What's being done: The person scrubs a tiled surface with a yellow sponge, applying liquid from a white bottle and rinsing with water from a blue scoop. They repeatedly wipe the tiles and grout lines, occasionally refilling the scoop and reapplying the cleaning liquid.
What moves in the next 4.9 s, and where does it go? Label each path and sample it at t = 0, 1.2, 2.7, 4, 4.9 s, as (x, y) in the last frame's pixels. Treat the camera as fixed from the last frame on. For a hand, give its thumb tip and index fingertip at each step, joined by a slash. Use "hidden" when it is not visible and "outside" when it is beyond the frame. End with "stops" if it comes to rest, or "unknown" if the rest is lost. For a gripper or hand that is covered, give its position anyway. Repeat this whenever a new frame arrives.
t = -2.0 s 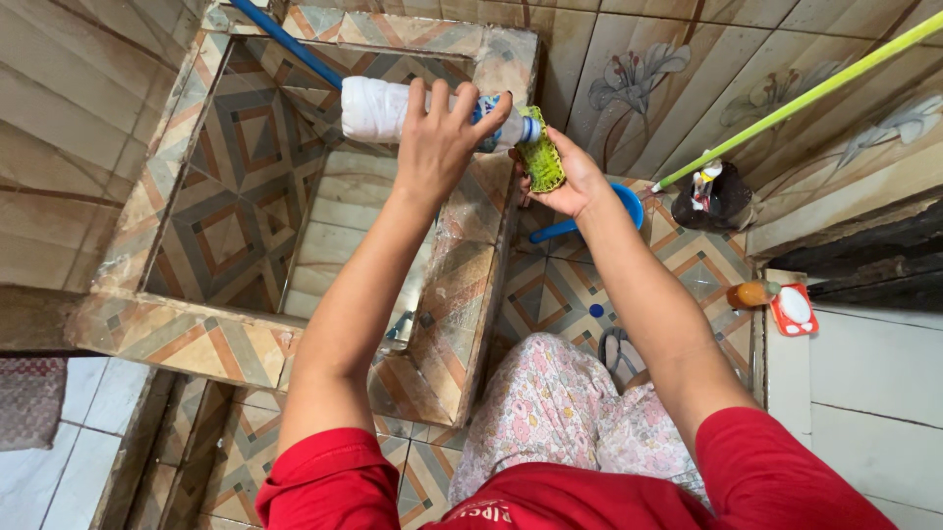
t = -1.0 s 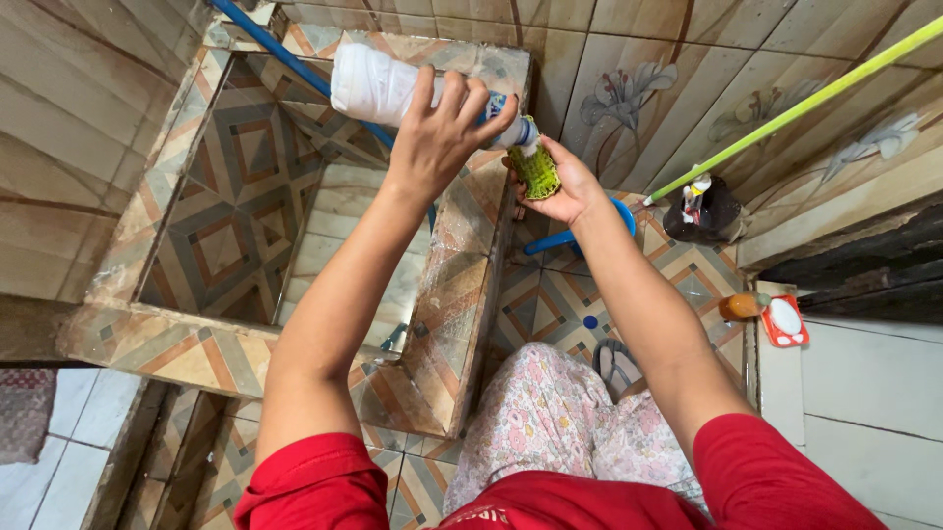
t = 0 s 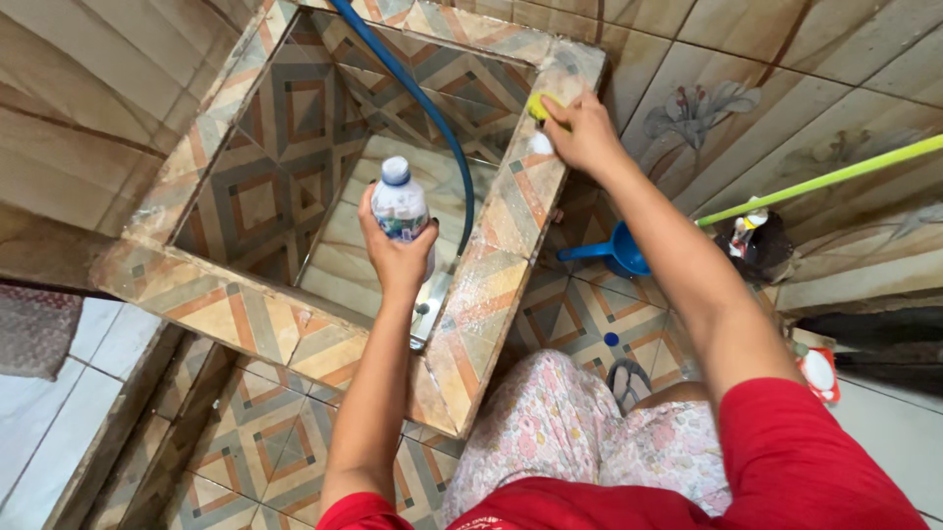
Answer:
white plastic bottle: (401, 215) (364, 229) (725, 137) (695, 316) (695, 316)
yellow-green scrub brush: (542, 107) outside (773, 184) (802, 204) (851, 136)
blue plastic water scoop: (631, 249) (631, 249) (631, 249) (661, 251) (654, 108)
left hand: (432, 222)/(373, 183) (396, 225)/(330, 200) (753, 162)/(729, 96) (634, 269)/(625, 233) (589, 149)/(591, 143)
right hand: (548, 126)/(544, 103) outside (779, 173)/(771, 156) (825, 195)/(798, 190) (901, 98)/(843, 111)

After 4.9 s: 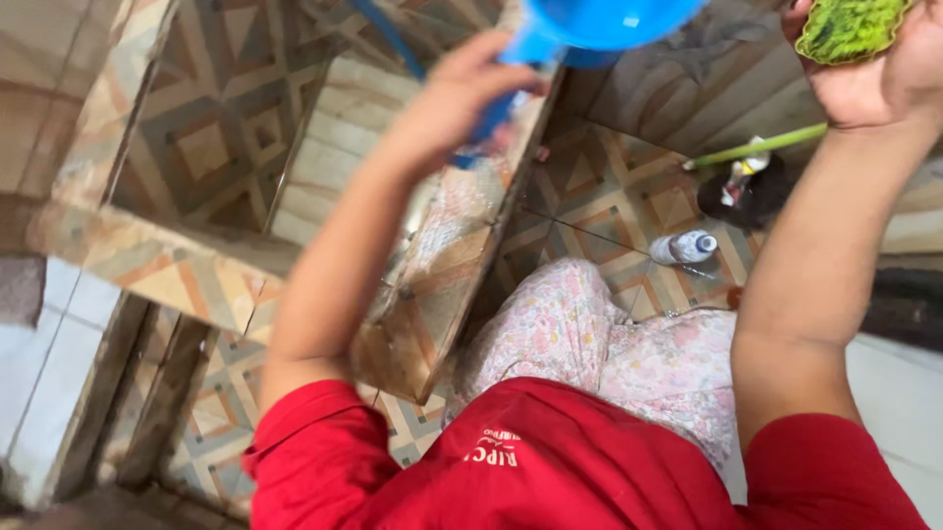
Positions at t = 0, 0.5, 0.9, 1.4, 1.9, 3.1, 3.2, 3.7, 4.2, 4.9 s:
yellow-green scrub brush: (852, 25) (701, 46) (747, 26) (593, 49) (580, 35) outside outside outside outside outside
blue plastic water scoop: (597, 18) (370, 151) (399, 132) outside outside (299, 56) (278, 67) (290, 57) (295, 89) (297, 88)
left hand: (521, 78)/(525, 67) (389, 178)/(387, 177) (392, 160)/(390, 164) (392, 86)/(386, 86) (495, 24)/(477, 11) (287, 136)/(294, 135) (276, 146)/(285, 146) (306, 134)/(313, 128) (323, 145)/(330, 142) (323, 140)/(329, 138)
right hand: outside (743, 23)/(686, 33) (790, 12)/(731, 16) (611, 35)/(578, 31) (597, 3)/outside outside outside outside outside outside

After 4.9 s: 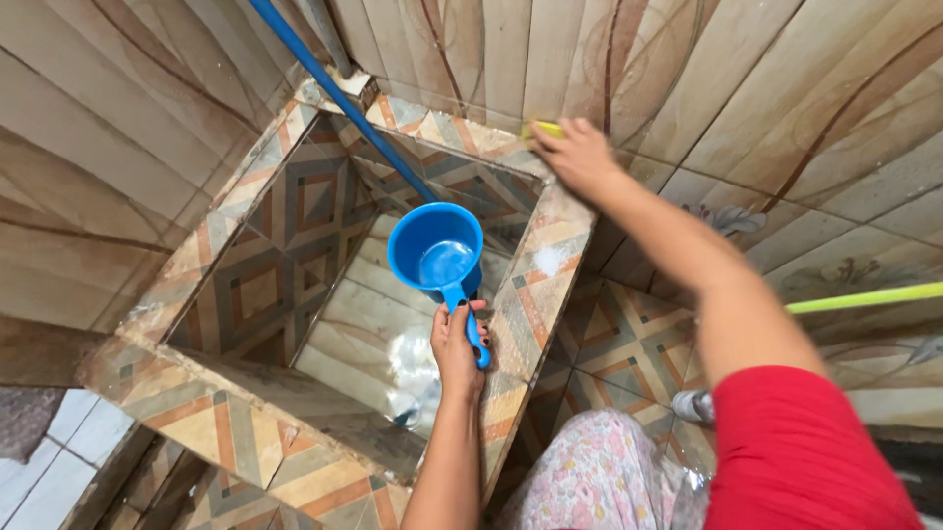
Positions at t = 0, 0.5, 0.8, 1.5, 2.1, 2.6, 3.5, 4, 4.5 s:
yellow-green scrub brush: (545, 132) (523, 140) (594, 119) (621, 90) (571, 116) (571, 47) (688, 68) (664, 139) hidden
left hand: (462, 306)/(465, 303) (464, 306)/(466, 305) (461, 307)/(463, 305) (456, 303)/(458, 304) (449, 307)/(451, 303) (442, 308)/(444, 306) (447, 313)/(450, 311) (447, 314)/(450, 314) (470, 320)/(474, 318)
right hand: (555, 159)/(534, 144) (533, 163)/(515, 147) (605, 139)/(573, 130) (631, 109)/(601, 102) (597, 121)/(552, 117) (582, 62)/(551, 49) (696, 82)/(658, 84) (675, 139)/(641, 132) (675, 93)/(649, 64)

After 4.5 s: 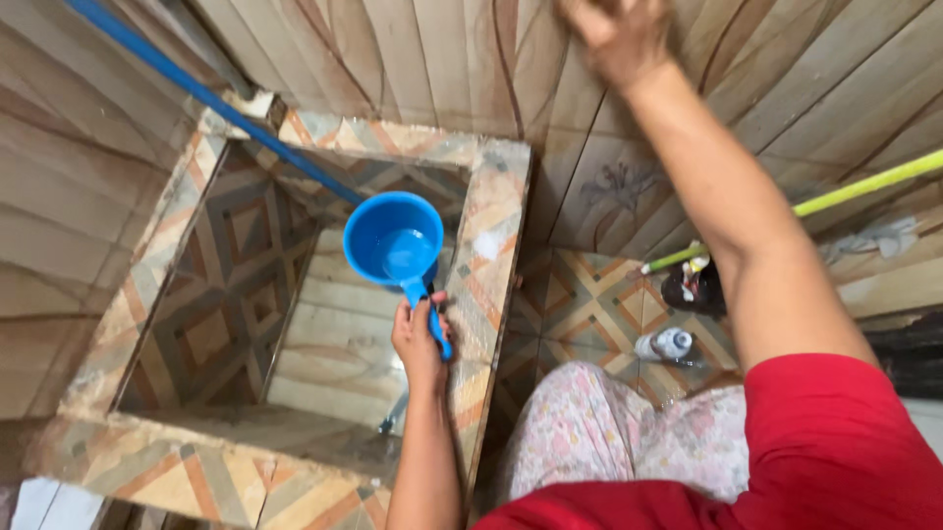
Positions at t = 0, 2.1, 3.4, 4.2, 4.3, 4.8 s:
yellow-green scrub brush: hidden outside (558, 118) (497, 93) (531, 120) (517, 141)
blue plastic water scoop: (393, 241) (386, 243) (396, 235) (407, 232) (410, 234) (421, 235)
left hand: (423, 300)/(427, 296) (415, 305)/(414, 295) (422, 301)/(424, 294) (435, 299)/(436, 289) (437, 295)/(439, 288) (447, 298)/(449, 291)
right hand: (573, 27)/(538, 1) (574, 3)/outside (568, 142)/(542, 132) (515, 115)/(482, 104) (541, 144)/(514, 133) (523, 159)/(507, 145)

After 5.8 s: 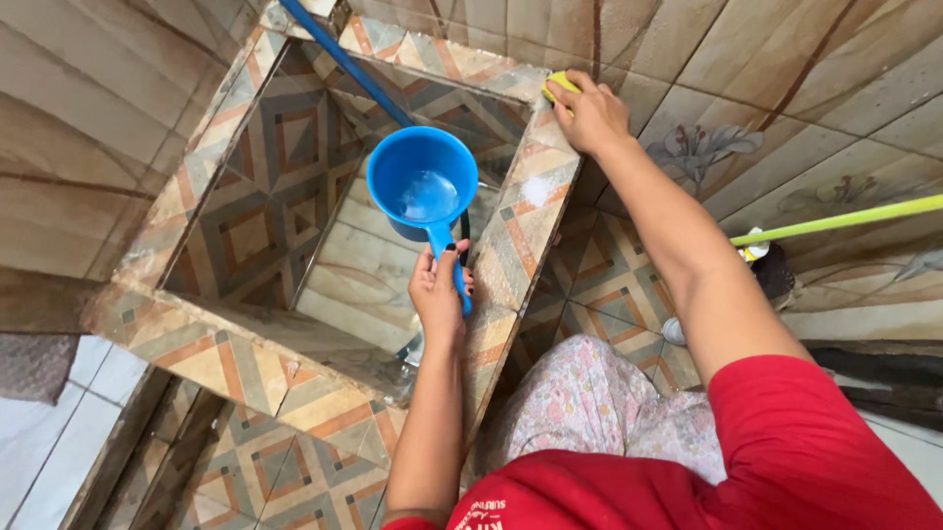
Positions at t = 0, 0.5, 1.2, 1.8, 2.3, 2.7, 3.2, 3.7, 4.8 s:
yellow-green scrub brush: (561, 87) (557, 86) (571, 94) (566, 127) (586, 31) outside outside outside outside
blue plastic water scoop: (423, 181) (430, 179) (433, 180) (442, 247) (458, 197) (458, 197) (458, 197) (501, 259) (264, 100)
left hand: (449, 249)/(451, 244) (452, 255)/(453, 245) (443, 258)/(450, 245) (444, 365)/(444, 340) (403, 319)/(375, 303) (415, 273)/(365, 253) (440, 214)/(395, 205) (515, 315)/(482, 330) (387, 222)/(394, 239)
right hand: (556, 108)/(545, 91) (555, 114)/(542, 95) (567, 109)/(559, 87) (569, 116)/(561, 97) (584, 10)/(568, 0) outside outside outside outside

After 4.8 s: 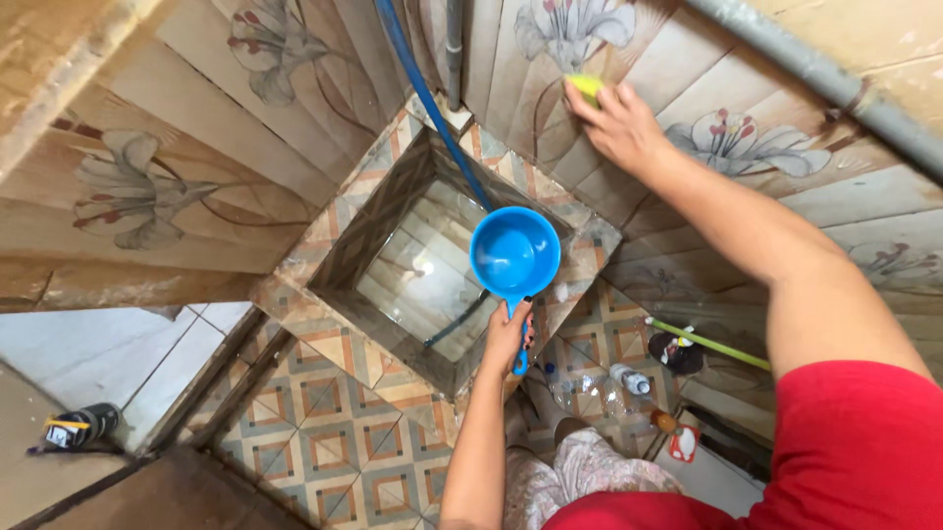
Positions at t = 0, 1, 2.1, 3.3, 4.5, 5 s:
yellow-green scrub brush: (588, 90) (545, 132) (508, 94) (604, 213) (562, 151) (565, 160)
blue plastic water scoop: (516, 255) (488, 214) (486, 207) (524, 225) (532, 202) (525, 196)
left hand: (528, 302)/(526, 311) (505, 264)/(507, 269) (501, 263)/(502, 269) (532, 280)/(533, 288) (539, 261)/(538, 267) (535, 252)/(535, 260)
right hand: (596, 132)/(590, 115) (562, 168)/(563, 159) (523, 130)/(523, 122) (602, 232)/(598, 206) (559, 175)/(555, 151) (562, 181)/(558, 155)

